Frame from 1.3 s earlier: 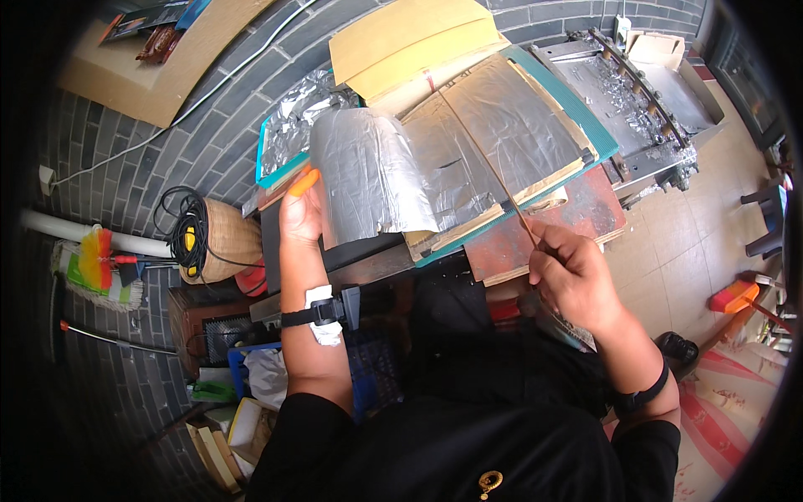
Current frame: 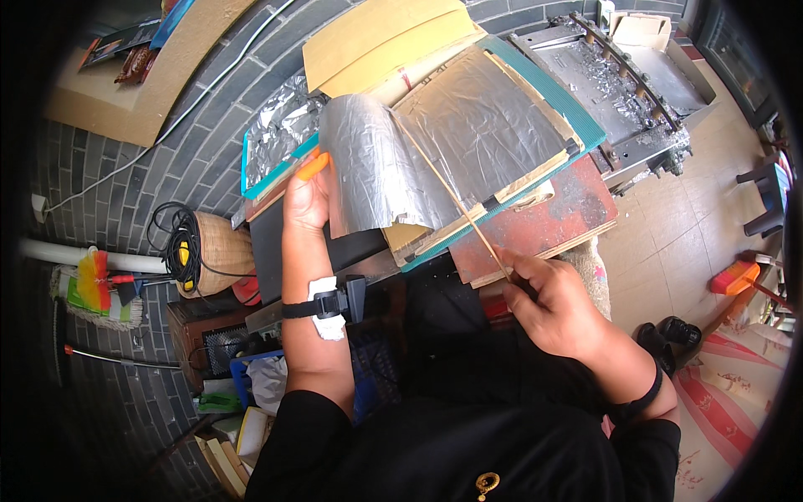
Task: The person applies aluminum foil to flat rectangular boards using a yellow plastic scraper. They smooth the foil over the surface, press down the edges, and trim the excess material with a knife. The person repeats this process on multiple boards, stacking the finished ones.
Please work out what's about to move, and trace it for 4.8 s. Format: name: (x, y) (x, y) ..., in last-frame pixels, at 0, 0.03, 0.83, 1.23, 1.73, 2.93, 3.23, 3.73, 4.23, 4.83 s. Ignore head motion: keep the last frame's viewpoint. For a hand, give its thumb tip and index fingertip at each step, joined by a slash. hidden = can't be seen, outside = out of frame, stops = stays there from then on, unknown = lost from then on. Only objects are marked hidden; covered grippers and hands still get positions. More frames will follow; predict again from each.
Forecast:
silver foil sheet: (404, 161) (404, 161) (406, 159) (411, 153) (402, 160) (380, 177) (383, 175) (383, 175) (381, 176) (372, 183)
long thin bamboo stick: (459, 205) (459, 204) (459, 203) (467, 190) (465, 168) (440, 203) (436, 214) (435, 210) (434, 216) (428, 225)
left hand: (323, 155)/(331, 136) (322, 155)/(330, 136) (331, 154)/(339, 136) (349, 145)/(352, 130) (315, 157)/(322, 138) (283, 198)/(287, 180) (289, 194)/(294, 174) (289, 193)/(293, 173) (283, 195)/(287, 176) (271, 199)/(279, 183)
right hand: (514, 290)/(498, 256) (514, 290)/(497, 256) (506, 277)/(486, 250) (507, 264)/(492, 231) (514, 251)/(494, 223) (500, 289)/(481, 263) (500, 297)/(476, 272) (491, 284)/(472, 269) (496, 300)/(477, 272) (489, 309)/(474, 272)

